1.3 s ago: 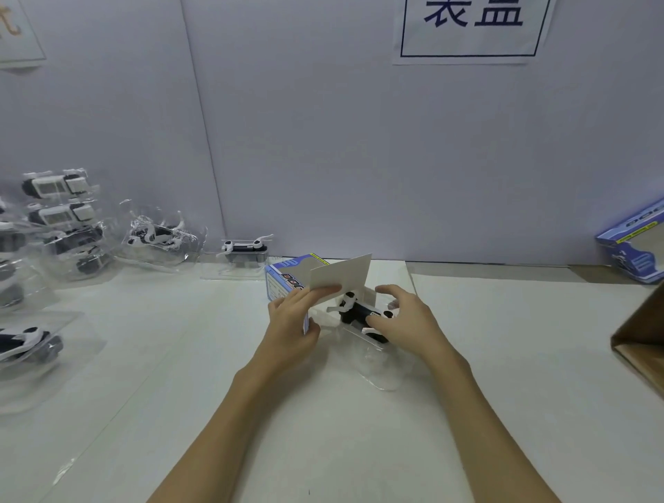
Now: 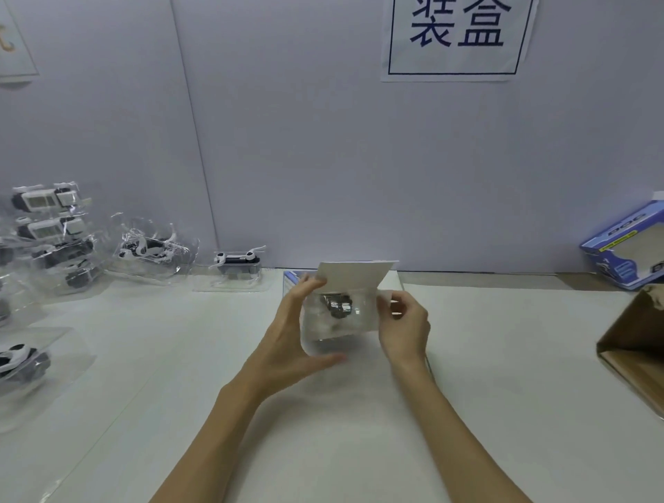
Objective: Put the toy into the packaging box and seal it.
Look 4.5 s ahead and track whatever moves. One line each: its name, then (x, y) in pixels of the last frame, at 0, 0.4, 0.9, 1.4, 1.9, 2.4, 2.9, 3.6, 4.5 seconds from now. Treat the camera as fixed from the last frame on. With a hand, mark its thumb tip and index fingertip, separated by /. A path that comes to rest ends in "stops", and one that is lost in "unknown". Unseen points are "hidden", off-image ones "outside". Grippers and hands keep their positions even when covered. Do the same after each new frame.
blue DOG packaging box: (342, 290) (336, 302) (335, 328) (336, 329) (336, 297) (310, 309) (313, 311) (314, 311) (309, 305)
black-and-white toy robot dog in clear tray: (340, 309) (335, 276) (334, 284) hidden hidden hidden hidden hidden hidden
left hand: (340, 345)/(322, 280) (319, 295)/(275, 257) (313, 290)/(315, 276) (311, 276)/(289, 250) (330, 299)/(293, 261) (353, 341)/(316, 265) (356, 344)/(321, 267) (357, 342)/(322, 268) (351, 331)/(315, 265)
right hand: (381, 293)/(379, 295) (365, 267)/(370, 250) (371, 270)/(358, 271) (377, 270)/(361, 258) (362, 273)/(379, 268) (352, 282)/(359, 280) (356, 281)/(358, 250) (356, 283)/(357, 252) (352, 284)/(355, 246)

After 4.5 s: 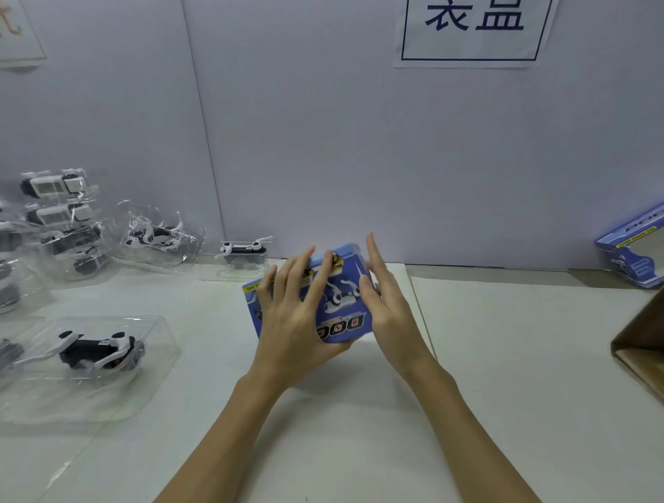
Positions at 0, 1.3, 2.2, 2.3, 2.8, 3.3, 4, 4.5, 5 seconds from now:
blue DOG packaging box: (316, 296) (313, 288) (304, 293) (302, 292) (297, 289) (342, 301) (349, 291) (332, 278) (333, 282)
black-and-white toy robot dog in clear tray: hidden hidden hidden hidden hidden hidden (351, 278) (335, 272) (338, 276)
left hand: (359, 323)/(323, 255) (359, 306)/(312, 247) (361, 303)/(331, 269) (354, 302)/(325, 264) (342, 294)/(310, 249) (338, 323)/(309, 277) (323, 285)/(315, 267) (314, 281)/(300, 267) (291, 275)/(291, 264)
right hand: (361, 275)/(365, 236) (366, 273)/(357, 248) (357, 284)/(344, 257) (350, 283)/(336, 254) (323, 296)/(324, 251) (394, 269)/(386, 254) (384, 264)/(402, 269) (384, 274)/(374, 260) (375, 279)/(377, 270)

